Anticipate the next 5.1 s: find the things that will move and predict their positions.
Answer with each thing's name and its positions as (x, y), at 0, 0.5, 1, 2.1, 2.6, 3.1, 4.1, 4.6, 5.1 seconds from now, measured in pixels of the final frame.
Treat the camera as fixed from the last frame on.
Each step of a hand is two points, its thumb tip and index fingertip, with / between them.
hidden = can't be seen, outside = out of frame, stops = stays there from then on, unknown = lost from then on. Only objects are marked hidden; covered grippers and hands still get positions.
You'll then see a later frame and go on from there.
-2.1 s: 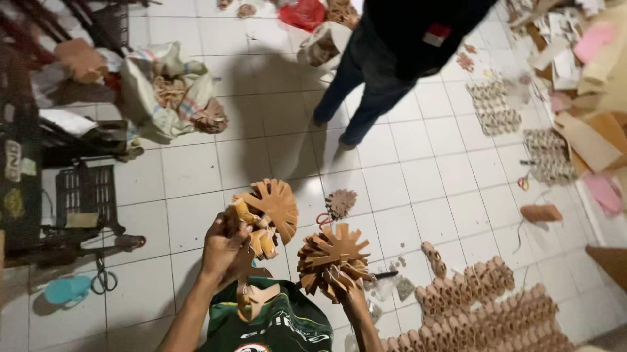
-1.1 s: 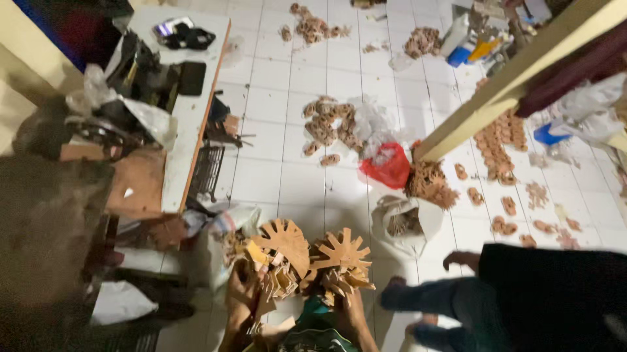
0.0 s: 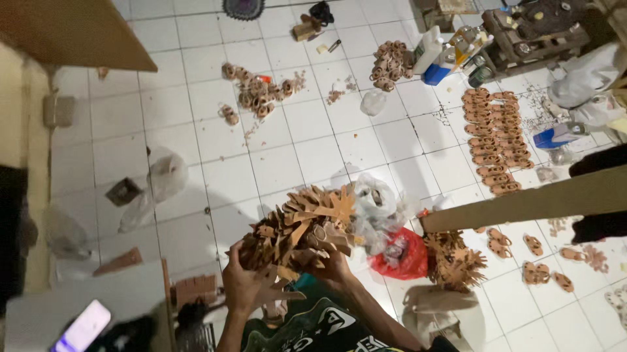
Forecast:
smaller bunch of tan leather cutouts: (266, 244) (274, 111) (325, 22) outside outside outside outside outside hidden
larger bunch of tan leather cutouts: (318, 225) (318, 116) (362, 57) outside outside outside outside outside hidden
single tan leather sandal upper: (274, 293) (265, 136) (307, 20) outside outside outside outside outside outside
left hand: (273, 262)/(243, 242) (268, 113)/(255, 101) (320, 2)/(315, 0) outside outside outside outside outside outside
right hand: (320, 238)/(312, 237) (320, 115)/(309, 115) (362, 43)/(352, 45) outside outside outside outside outside outside

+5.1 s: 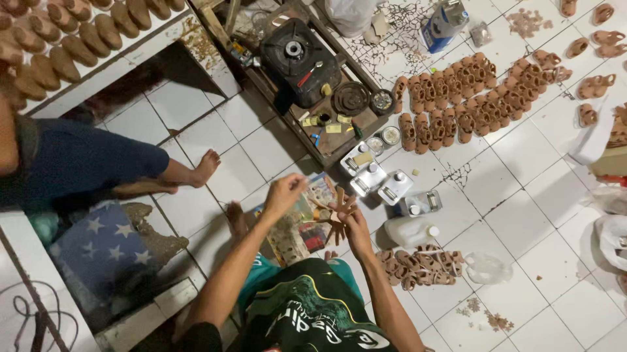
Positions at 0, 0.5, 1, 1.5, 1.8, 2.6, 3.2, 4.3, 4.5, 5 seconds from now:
single tan leather sandal upper: (335, 212) (306, 147) (294, 141) (329, 119) (355, 167) (338, 221) (321, 214) (324, 229) (328, 234) (313, 250)
yellow lighter: hidden (240, 52) (256, 71) (276, 96) (339, 176) (328, 215) (324, 210) (329, 214) (310, 219) (304, 224)
left hand: (307, 181)/(307, 180) (247, 74)/(243, 63) (250, 76)/(251, 67) (277, 89)/(279, 87) (341, 182)/(345, 166) (327, 233)/(321, 218) (314, 232)/(312, 214) (316, 245)/(317, 225) (304, 254)/(299, 239) (293, 264)/(293, 252)
right hand: (342, 213)/(342, 196) (311, 147)/(315, 140) (301, 141)/(304, 138) (333, 120)/(334, 125) (360, 182)/(365, 176) (340, 241)/(349, 230) (324, 237)/(332, 228) (325, 242)/(337, 244) (333, 239)/(345, 238) (322, 255)/(332, 238)

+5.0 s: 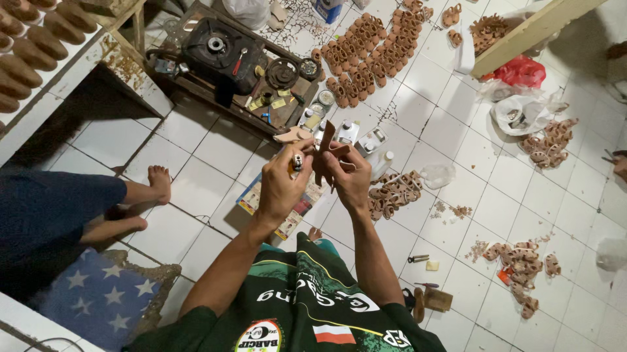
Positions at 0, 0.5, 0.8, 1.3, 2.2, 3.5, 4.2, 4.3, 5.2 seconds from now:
single tan leather sandal upper: (319, 149) (341, 158) (373, 160) (395, 214) (322, 261) (358, 333) outside outside outside
yellow lighter: (296, 162) (299, 179) (303, 177) (290, 201) (278, 197) stops
left hand: (312, 156)/(309, 147) (333, 167)/(326, 169) (349, 172)/(344, 171) (319, 189)/(297, 187) (325, 261)/(324, 252) (380, 328)/(363, 331) outside outside outside
right hand: (326, 154)/(327, 144) (351, 153)/(342, 142) (384, 153)/(375, 151) (403, 201)/(401, 206) (344, 247)/(336, 235) (374, 325)/(366, 316) outside outside outside

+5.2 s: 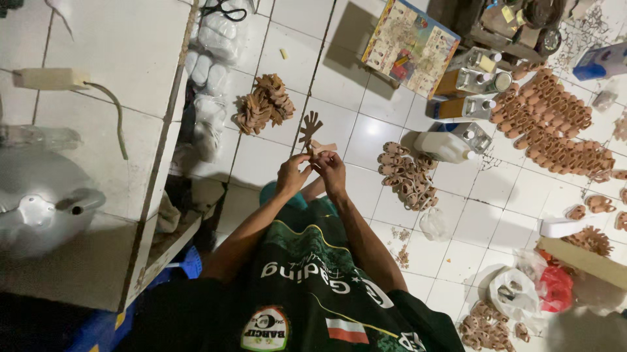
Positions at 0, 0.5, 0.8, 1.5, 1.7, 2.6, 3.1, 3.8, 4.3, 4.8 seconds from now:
single tan leather sandal upper: (313, 135) (311, 111) (276, 67) (268, 78) (271, 78) hidden hidden hidden hidden hidden
left hand: (313, 165)/(311, 153) (298, 149)/(294, 141) (273, 129)/(260, 121) (286, 131)/(278, 129) (286, 128)/(280, 125) (362, 181)/(361, 177) (426, 289)/(424, 284) outside/(450, 344) outside outside
right hand: (316, 153)/(320, 151) (309, 120)/(312, 115) (277, 77)/(277, 72) (263, 88)/(265, 77) (279, 96)/(281, 92) (399, 224)/(395, 218) (431, 294)/(428, 285) outside/(461, 336) outside outside

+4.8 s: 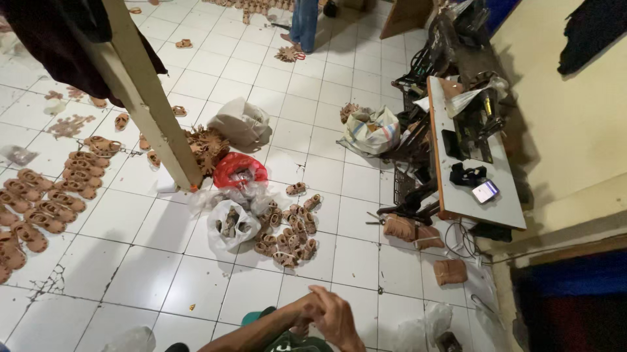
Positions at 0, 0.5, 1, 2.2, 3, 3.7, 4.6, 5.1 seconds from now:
left hand: (329, 311)/(339, 308) (378, 266)/(387, 266) (389, 199)/(392, 188) (394, 63)/(374, 55) (376, 12)/(384, 0) outside outside outside
right hand: (304, 304)/(310, 288) (369, 239)/(367, 241) (384, 166)/(382, 162) (378, 68)/(373, 83) outside/(376, 1) outside outside outside

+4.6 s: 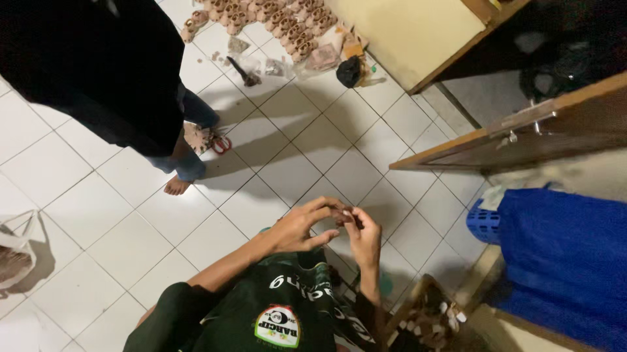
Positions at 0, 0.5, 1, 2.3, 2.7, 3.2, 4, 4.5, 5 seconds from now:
red-handled scissors: (220, 144) (220, 144) (220, 144) (220, 144) (220, 144) (220, 144) (210, 136) (249, 122) (250, 120)
stack of pinkish-beige leather cutouts: (198, 137) (198, 137) (198, 137) (198, 137) (198, 137) (198, 137) (192, 140) (219, 159) (233, 152)
left hand: (336, 237)/(344, 217) (336, 169)/(335, 153) (344, 150)/(336, 139) (332, 156)/(327, 161) (253, 130)/(243, 129) (207, 132)/(199, 127) (190, 147)/(182, 132) (229, 157)/(210, 161) (234, 155)/(233, 158)
right hand: (347, 211)/(344, 208) (336, 152)/(327, 156) (335, 134)/(336, 143) (337, 153)/(329, 156) (301, 124)/(296, 127) (263, 111)/(260, 114) (209, 148)/(200, 145) (246, 137)/(246, 133) (235, 153)/(230, 137)

